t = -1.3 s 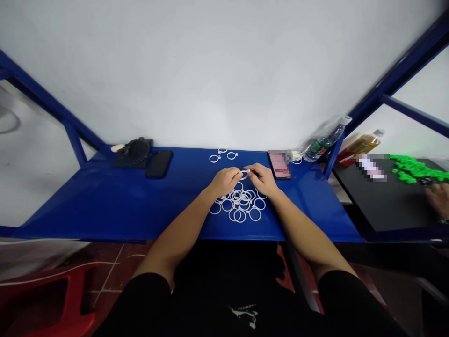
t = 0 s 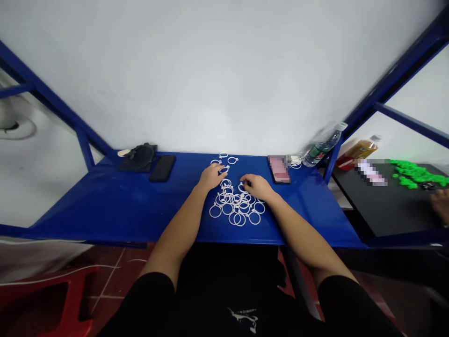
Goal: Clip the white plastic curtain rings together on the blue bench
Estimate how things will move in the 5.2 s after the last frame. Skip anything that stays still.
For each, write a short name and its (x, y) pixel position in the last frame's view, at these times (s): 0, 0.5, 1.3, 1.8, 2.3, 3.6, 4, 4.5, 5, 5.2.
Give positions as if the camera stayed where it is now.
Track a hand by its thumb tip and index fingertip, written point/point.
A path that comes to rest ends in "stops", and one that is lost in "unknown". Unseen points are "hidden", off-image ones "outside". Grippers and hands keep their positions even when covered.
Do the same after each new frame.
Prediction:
white plastic curtain ring: (243, 186) (243, 184) (240, 182) (242, 178) (237, 177) (227, 165) stops
white plastic curtain ring: hidden hidden hidden hidden hidden (231, 177) (236, 174) (235, 178) (239, 175) (242, 177)
left hand: (226, 172)/(226, 167) (229, 173)/(229, 169) (238, 178)/(238, 182) (238, 176)/(240, 177) (232, 172)/(234, 165) (230, 173)/(231, 174) (235, 174)/(236, 169) (233, 173)/(231, 176) (238, 175)/(233, 182) (239, 177)/(235, 185)
right hand: (245, 185)/(240, 181) (247, 181)/(246, 182) (246, 179)/(237, 178) (249, 178)/(239, 176) (247, 177)/(243, 171) (240, 181)/(235, 176) (239, 180)/(236, 179) (236, 182)/(235, 177) (245, 175)/(238, 171) (247, 176)/(238, 173)

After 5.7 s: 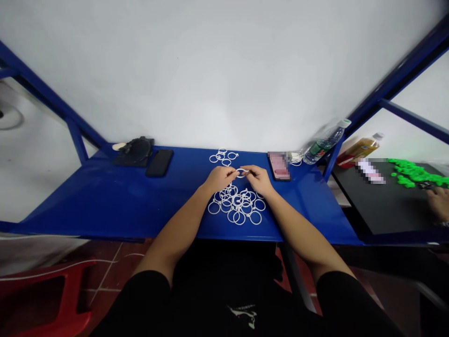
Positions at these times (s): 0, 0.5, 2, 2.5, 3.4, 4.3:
left hand: (238, 172)/(236, 179) (227, 181)/(231, 180) (241, 172)/(234, 173) (238, 169)/(238, 179) (238, 167)/(237, 170) (233, 184)/(233, 185)

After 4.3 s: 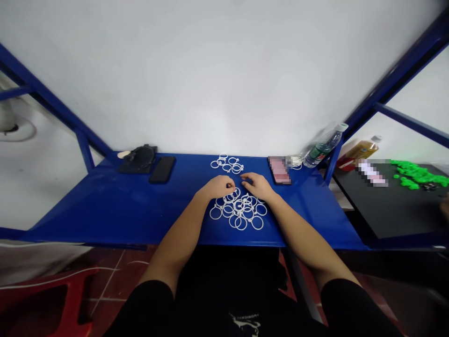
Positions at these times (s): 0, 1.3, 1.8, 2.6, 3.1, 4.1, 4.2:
white plastic curtain ring: (235, 192) (237, 180) (240, 181) (234, 171) (234, 171) hidden hidden
white plastic curtain ring: hidden hidden hidden (233, 189) (238, 181) stops
left hand: (234, 189)/(234, 190) (232, 178)/(236, 179) (234, 193)/(235, 187) (231, 185)/(233, 187) (237, 178)/(238, 177) stops

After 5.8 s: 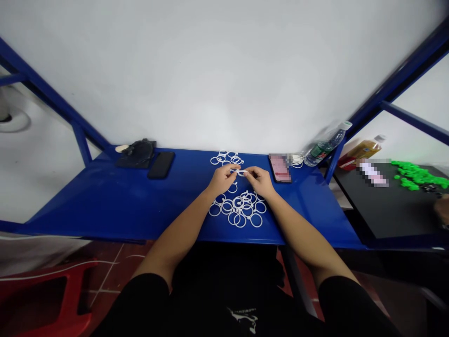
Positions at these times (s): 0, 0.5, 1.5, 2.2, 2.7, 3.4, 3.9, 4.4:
white plastic curtain ring: (232, 188) (232, 188) (244, 175) (245, 175) (245, 174) hidden hidden hidden
left hand: (234, 173)/(239, 167) (234, 188)/(236, 183) (240, 179)/(241, 179) (242, 180)/(243, 181) (229, 170)/(229, 167) (236, 174)/(239, 175) (234, 174)/(236, 175) (233, 170)/(232, 167)
right hand: (244, 173)/(243, 173) (246, 174)/(244, 171) (244, 181)/(242, 180) (248, 179)/(244, 181) (257, 185)/(249, 179) (241, 172)/(239, 164) (240, 174)/(235, 170) (243, 168)/(240, 162)

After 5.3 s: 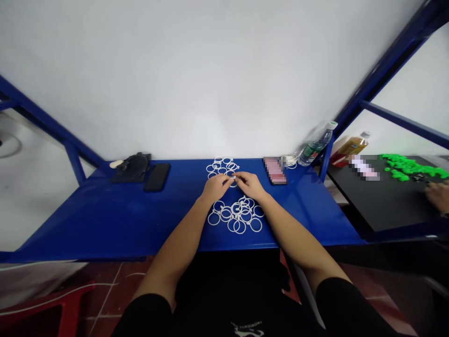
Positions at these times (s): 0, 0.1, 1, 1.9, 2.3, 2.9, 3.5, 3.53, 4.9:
white plastic curtain ring: (233, 181) (234, 180) (216, 170) hidden hidden hidden hidden hidden hidden
white plastic curtain ring: hidden hidden hidden (232, 195) (237, 188) (237, 185) (229, 181) (229, 181) hidden
left hand: (231, 179)/(232, 182) (232, 180)/(232, 182) (218, 168)/(218, 165) (230, 194)/(230, 196) (236, 187)/(231, 194) (237, 187)/(234, 191) (229, 186)/(231, 184) (229, 186)/(231, 184) (238, 185)/(240, 187)
right hand: (236, 179)/(231, 175) (235, 180)/(231, 176) (249, 173)/(242, 169) (244, 194)/(242, 190) (237, 183)/(236, 186) (241, 187)/(238, 187) (249, 185)/(242, 183) (249, 186)/(242, 184) (246, 182)/(239, 184)

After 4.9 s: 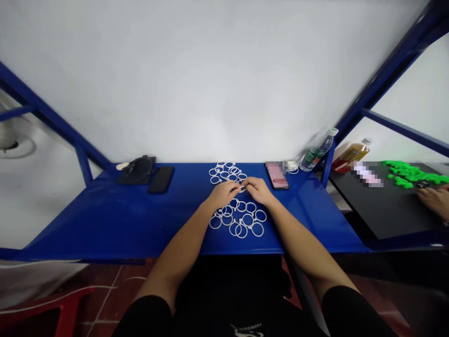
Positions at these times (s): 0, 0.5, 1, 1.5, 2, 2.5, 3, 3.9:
white plastic curtain ring: (241, 188) (213, 177) (209, 176) (205, 178) stops
white plastic curtain ring: hidden (234, 203) (234, 203) (234, 197) (236, 196) (239, 187) (238, 190) (220, 184)
left hand: (240, 189)/(242, 190) (217, 175)/(215, 178) (214, 173)/(213, 172) (236, 191)/(237, 189) (232, 194)/(236, 194) (234, 186)/(234, 184) (238, 186)/(238, 193) (225, 184)/(217, 190)
right hand: (248, 186)/(241, 188) (244, 184)/(240, 181) (238, 196)/(234, 192) (240, 194)/(239, 195) (245, 195)/(240, 194) (240, 186)/(241, 191) (243, 189)/(240, 193) (246, 192)/(244, 189)

